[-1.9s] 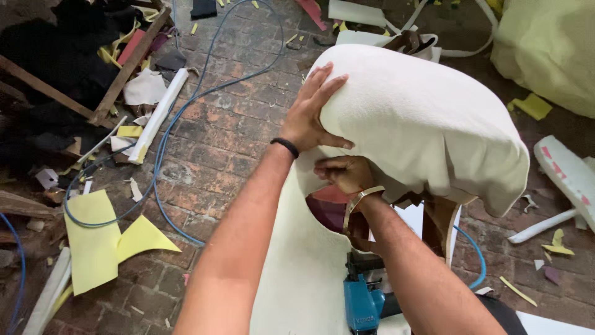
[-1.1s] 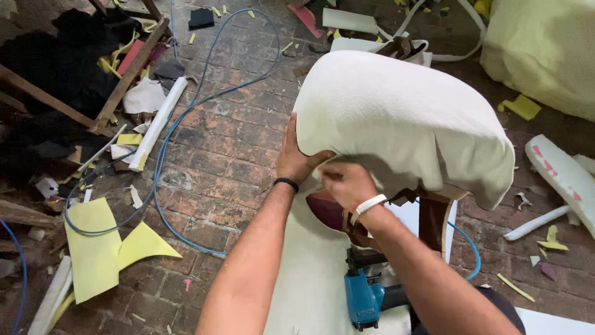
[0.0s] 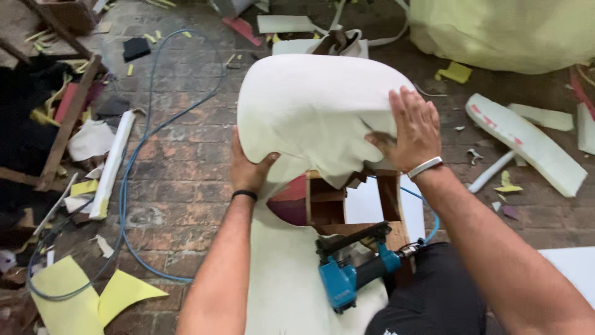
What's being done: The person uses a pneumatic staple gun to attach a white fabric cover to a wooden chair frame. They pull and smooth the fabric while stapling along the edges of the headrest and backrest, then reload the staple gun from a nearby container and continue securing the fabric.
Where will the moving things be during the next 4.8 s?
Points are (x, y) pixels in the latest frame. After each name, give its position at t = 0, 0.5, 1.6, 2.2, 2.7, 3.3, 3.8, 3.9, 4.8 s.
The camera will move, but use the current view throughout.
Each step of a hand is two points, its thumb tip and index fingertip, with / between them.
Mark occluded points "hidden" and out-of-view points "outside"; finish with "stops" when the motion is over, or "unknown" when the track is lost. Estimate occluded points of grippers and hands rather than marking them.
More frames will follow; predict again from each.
blue pneumatic staple gun: (355, 268) (355, 268) (355, 268) (355, 268) (342, 274) (385, 196) (379, 191) (378, 190) (377, 182)
white fabric cover: (325, 116) (343, 117) (355, 123) (335, 121) (336, 131) (333, 129) stops
left hand: (276, 156)/(232, 128) (381, 171)/(382, 150) (382, 197)/(383, 194) (365, 183)/(365, 175) (369, 199)/(365, 187) (369, 189)/(372, 183) (363, 190)/(366, 188) (362, 190)/(366, 187) (342, 209)/(346, 196)
right hand: (366, 138)/(393, 88) (394, 178)/(416, 164) (423, 193)/(423, 197) (397, 179)/(390, 177) (386, 296)/(357, 260) (404, 216)/(400, 195) (400, 203)/(399, 190) (401, 200)/(398, 188) (390, 204)/(396, 198)

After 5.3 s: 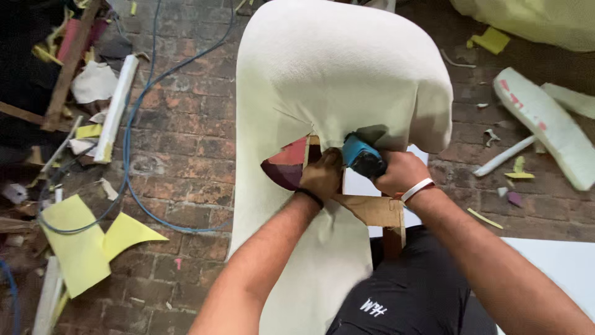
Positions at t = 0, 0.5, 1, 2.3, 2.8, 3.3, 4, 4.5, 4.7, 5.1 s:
blue pneumatic staple gun: (363, 156) (392, 189) (511, 140) outside outside outside outside outside outside outside
white fabric cover: (339, 79) (340, 86) (321, 80) (274, 86) stops
left hand: (337, 169)/(339, 155) (335, 168)/(343, 155) (342, 163)/(334, 145) outside outside outside outside outside outside outside
right hand: (375, 172)/(376, 162) (403, 214)/(401, 179) (541, 144)/(570, 110) outside outside outside outside outside outside outside

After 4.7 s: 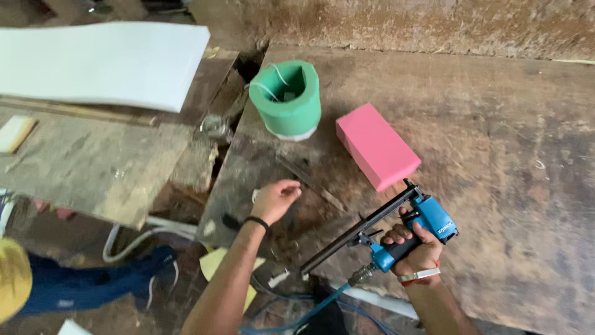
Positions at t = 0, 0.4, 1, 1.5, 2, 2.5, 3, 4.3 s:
blue pneumatic staple gun: (407, 228) (361, 198) (350, 180) (357, 187) (404, 246) (477, 285) (474, 302) outside
silver staple strip: hidden hidden hidden (299, 113) (362, 189) (471, 259) (457, 291) hidden
silver staple strip: hidden hidden hidden hidden (376, 215) (414, 218) (414, 218) hidden
left hand: (300, 192)/(297, 184) (288, 133)/(290, 115) (303, 127)/(304, 132) (295, 103)/(289, 100) (373, 196)/(365, 187) (456, 257)/(451, 252) (449, 294)/(438, 287) outside
right hand: (415, 224)/(402, 211) (367, 195)/(360, 187) (352, 179)/(347, 173) (359, 185)/(354, 179) (410, 247)/(401, 233) (481, 288)/(461, 268) (481, 308)/(459, 288) outside

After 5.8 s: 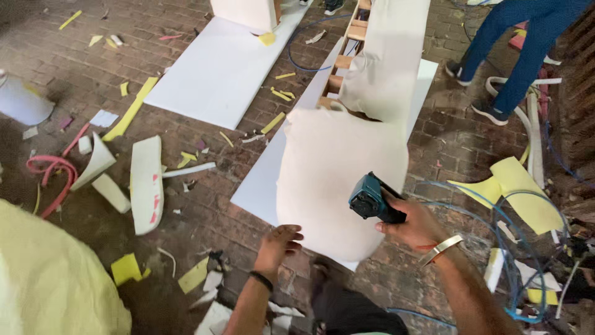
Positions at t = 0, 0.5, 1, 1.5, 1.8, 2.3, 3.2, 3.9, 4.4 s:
blue pneumatic staple gun: (374, 199) (344, 133) (346, 148) (346, 167) (346, 162) (327, 167) (284, 70) (291, 90) (325, 118)
white fabric cover: (339, 172) (339, 172) (339, 172) (339, 172) (339, 172) (339, 172) (339, 172) (321, 171) (315, 169)
left hand: (291, 229)/(299, 231) (263, 152)/(268, 158) (283, 105)/(285, 113) (317, 107)/(318, 112) (335, 110)/(337, 113) (338, 134)/(349, 138) (331, 113)/(335, 122) (329, 109)/(337, 129) (347, 131)/(347, 135)
right hand: (374, 227)/(377, 191) (332, 150)/(348, 124) (326, 155)/(355, 148) (326, 171)/(352, 172) (324, 165)/(353, 167) (314, 161)/(333, 175) (282, 61)/(279, 82) (290, 80)/(284, 100) (321, 114)/(331, 124)

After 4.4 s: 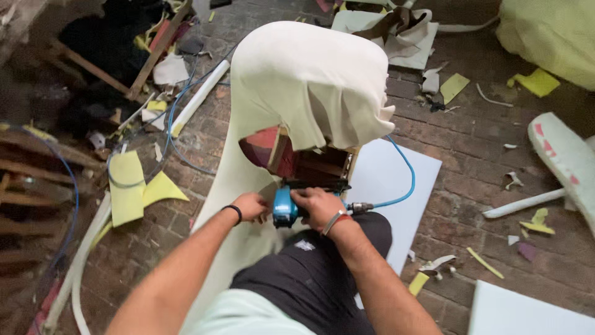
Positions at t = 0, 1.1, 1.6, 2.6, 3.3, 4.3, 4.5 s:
blue pneumatic staple gun: (299, 205) (294, 220) (294, 220) (293, 223) (326, 168) stops
white fabric cover: (311, 88) (316, 92) (320, 98) (326, 97) (332, 98) (331, 94) (335, 95)
left hand: (270, 209)/(272, 210) (315, 155)/(317, 144) (316, 180)/(314, 175) (335, 170)/(338, 166) (336, 183)/(333, 156) (313, 163)/(305, 164) (320, 156)/(319, 159)
right hand: (308, 223)/(292, 194) (335, 138)/(333, 130) (327, 155)/(336, 150) (300, 231)/(293, 205) (339, 186)/(337, 162) (335, 180)/(339, 169) (332, 181)/(339, 171)

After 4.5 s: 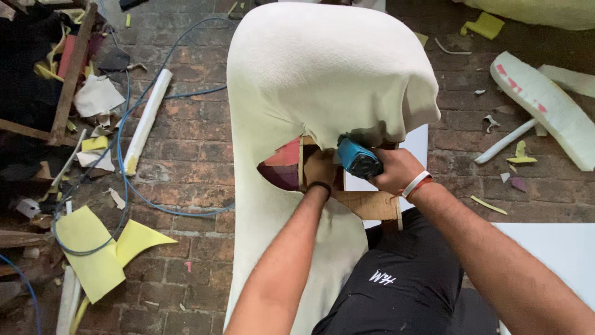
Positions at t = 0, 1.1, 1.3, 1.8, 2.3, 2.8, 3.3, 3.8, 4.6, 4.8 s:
blue pneumatic staple gun: (360, 157) (348, 158) (345, 158) (359, 227) (364, 226) stops
white fabric cover: (329, 76) (330, 76) (329, 78) (330, 86) (318, 81) (328, 77) (329, 75) (318, 81) (310, 83) (312, 82)
left hand: (330, 148)/(326, 152) (331, 146)/(329, 152) (335, 157)/(330, 153) (361, 160)/(360, 154) (360, 151)/(358, 146) (363, 148)/(356, 139) (358, 149)/(360, 143) (366, 163)/(366, 160) (364, 153)/(369, 146) (365, 150)/(370, 144)
right hand: (367, 173)/(369, 159) (356, 173)/(360, 165) (359, 172)/(360, 163) (368, 242)/(342, 218) (391, 141)/(378, 138) (389, 129)/(375, 128) (371, 135)/(369, 130) (394, 152)/(393, 153) (366, 242)/(362, 224) (360, 225)/(354, 212)

